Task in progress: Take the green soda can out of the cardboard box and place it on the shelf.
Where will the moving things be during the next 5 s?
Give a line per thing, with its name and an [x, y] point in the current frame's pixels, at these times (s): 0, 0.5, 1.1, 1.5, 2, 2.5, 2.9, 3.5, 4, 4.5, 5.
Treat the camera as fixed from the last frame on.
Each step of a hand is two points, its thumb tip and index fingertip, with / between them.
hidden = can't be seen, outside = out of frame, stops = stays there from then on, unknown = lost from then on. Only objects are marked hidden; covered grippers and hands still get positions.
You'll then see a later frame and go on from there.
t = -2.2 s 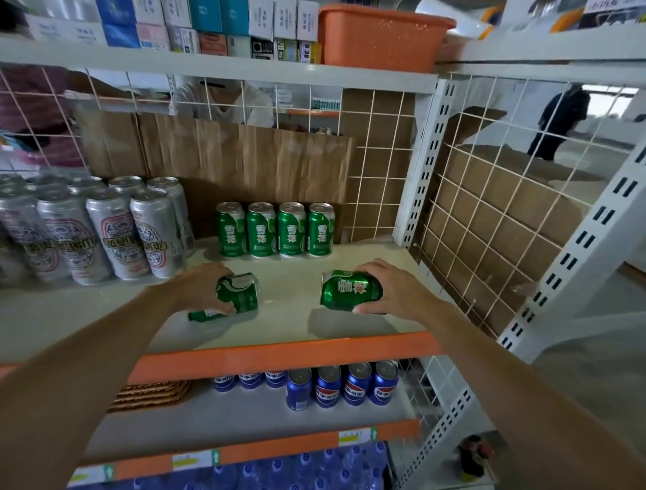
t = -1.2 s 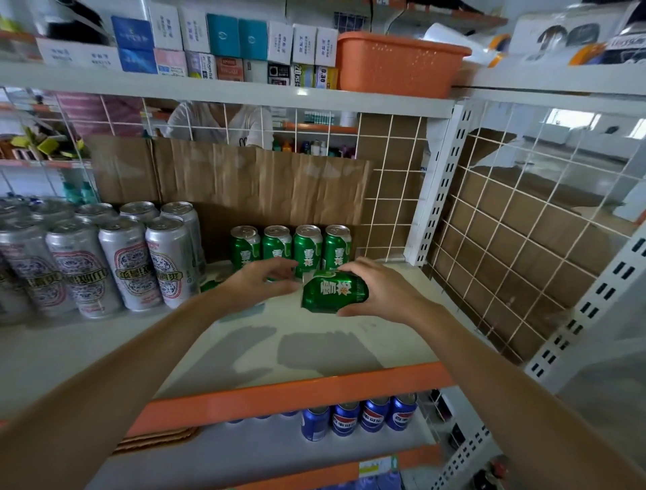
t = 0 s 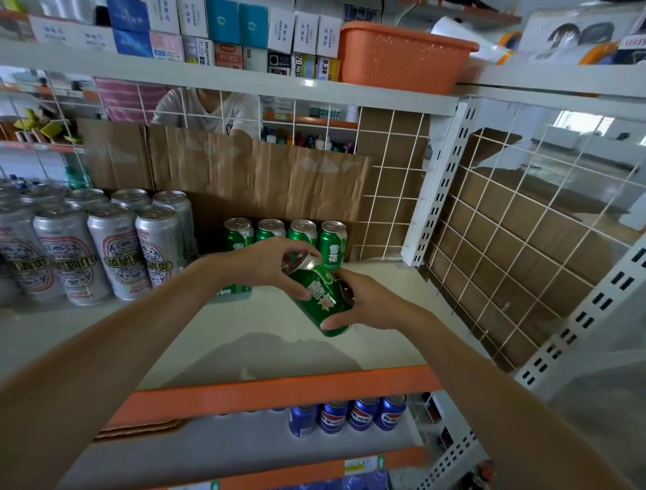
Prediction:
green soda can: [319, 295] [332, 280] [328, 290] [333, 280] [343, 274] [374, 287] [390, 281] [370, 269] [363, 252] stops
left hand: [311, 295]/[326, 257] [328, 267]/[332, 232] [323, 270]/[337, 229] [329, 273]/[334, 239] [338, 311]/[333, 272] [365, 324]/[361, 283] [355, 345]/[346, 312] [333, 330]/[325, 300] stops
right hand: [318, 325]/[317, 282] [327, 311]/[324, 274] [331, 326]/[314, 293] [329, 317]/[326, 279] [341, 310]/[339, 271] [370, 287]/[372, 249] [391, 283]/[391, 251] [371, 273]/[370, 247] [366, 255]/[365, 231] [362, 250]/[363, 227] [354, 280]/[369, 255]

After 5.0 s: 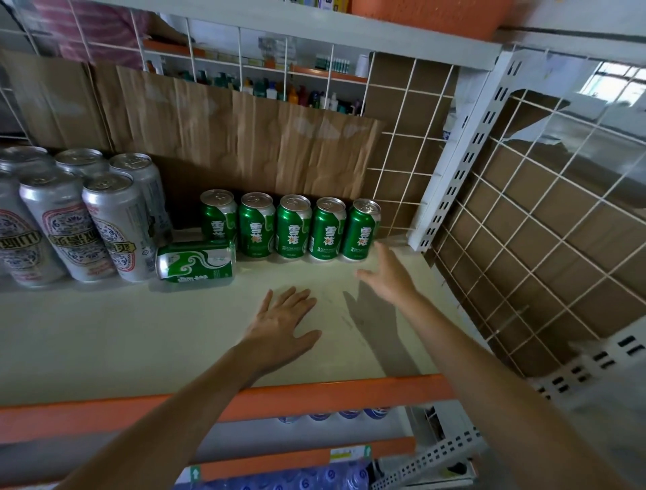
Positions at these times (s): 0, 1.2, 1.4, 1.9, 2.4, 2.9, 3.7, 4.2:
green soda can: [196, 262] [200, 260] [201, 261] [206, 269] [263, 298] [291, 312] [302, 311] [310, 314]
left hand: [320, 331]/[316, 292] [212, 279]/[202, 236] [214, 283]/[205, 233] [217, 286]/[212, 238] [263, 327]/[275, 268] [283, 345]/[299, 281] [301, 323]/[288, 258] [308, 316]/[310, 240]
right hand: [352, 270]/[371, 240] [334, 320]/[341, 301] [335, 319]/[341, 302] [335, 318]/[341, 297] [291, 326]/[310, 282] [291, 336]/[313, 287] [317, 347]/[336, 294] [292, 347]/[322, 285]

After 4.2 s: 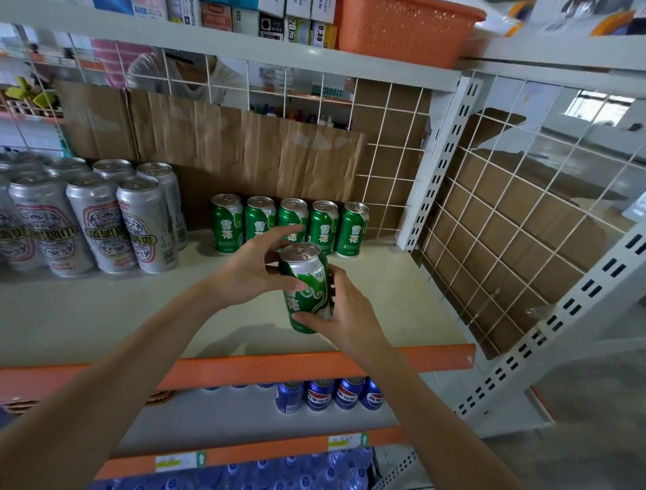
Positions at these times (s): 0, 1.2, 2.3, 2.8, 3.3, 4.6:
green soda can: [306, 288] [314, 278] [384, 257] [382, 244] [380, 237] [374, 228]
left hand: [305, 287]/[306, 226] [321, 260]/[314, 234] [275, 301]/[267, 278] stops
right hand: [291, 313]/[316, 265] [306, 296]/[323, 257] [378, 270]/[395, 244] [379, 257]/[393, 233] [376, 250]/[387, 227] [360, 285]/[379, 269]

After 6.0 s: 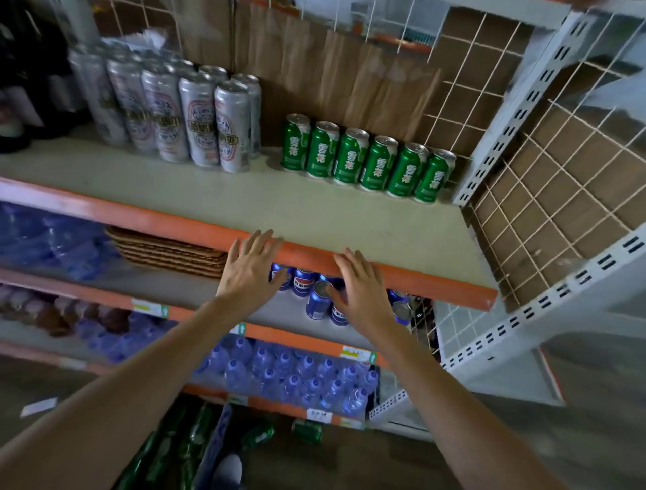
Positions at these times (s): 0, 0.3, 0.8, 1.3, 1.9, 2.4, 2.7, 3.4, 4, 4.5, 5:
green soda can: hidden hidden hidden hidden [157, 463] [157, 463] [157, 463] [157, 465] [148, 463] [136, 458] [116, 438]
left hand: [283, 267]/[280, 234] [235, 318]/[226, 284] [100, 418]/[87, 380] outside outside outside outside outside outside outside outside
right hand: [328, 281]/[336, 254] [287, 325]/[287, 291] [186, 381]/[175, 341] [98, 439]/[76, 407] [141, 444]/[117, 428] [158, 465]/[137, 452] [161, 473]/[139, 464] [164, 469]/[140, 471] [155, 472]/[132, 466] [146, 466]/[120, 459] [131, 447]/[100, 431]

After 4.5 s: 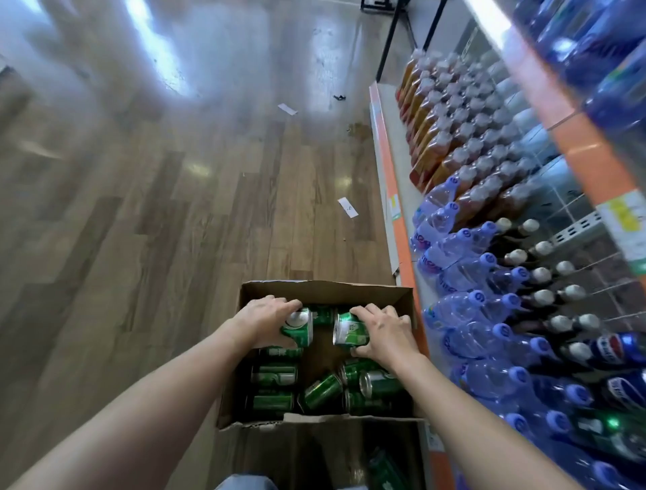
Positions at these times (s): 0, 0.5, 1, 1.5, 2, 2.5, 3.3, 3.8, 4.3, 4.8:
green soda can: [286, 327] [324, 318] hidden hidden hidden hidden hidden hidden hidden hidden
green soda can: [360, 330] [453, 315] outside hidden hidden hidden hidden hidden hidden hidden
left hand: [297, 341]/[300, 302] [336, 349]/[341, 266] outside unknown
right hand: [350, 346]/[350, 306] [437, 348]/[435, 268] outside unknown

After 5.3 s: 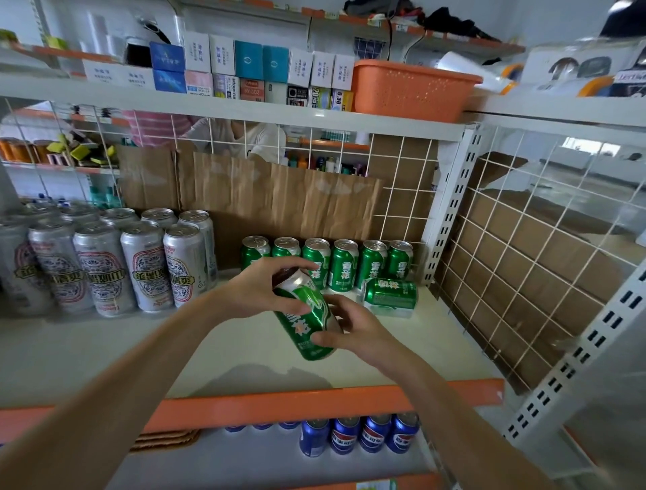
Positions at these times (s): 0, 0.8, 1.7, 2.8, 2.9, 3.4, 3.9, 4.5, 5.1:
green soda can: [307, 314] [315, 321] [290, 316] [249, 290] [250, 288] [250, 282] stops
left hand: [308, 310]/[320, 268] [316, 299]/[323, 265] [300, 311]/[306, 276] [249, 287]/[260, 259] [249, 285]/[260, 259] [250, 276]/[258, 249] [248, 275]/[261, 248] [295, 321]/[302, 295] [304, 347]/[302, 321]
right hand: [308, 335]/[313, 299] [309, 351]/[311, 314] [307, 349]/[314, 311] [322, 351]/[332, 324] [323, 350]/[331, 323] [320, 350]/[331, 325] [323, 352]/[331, 326] [323, 352]/[329, 330] [353, 317]/[363, 294]

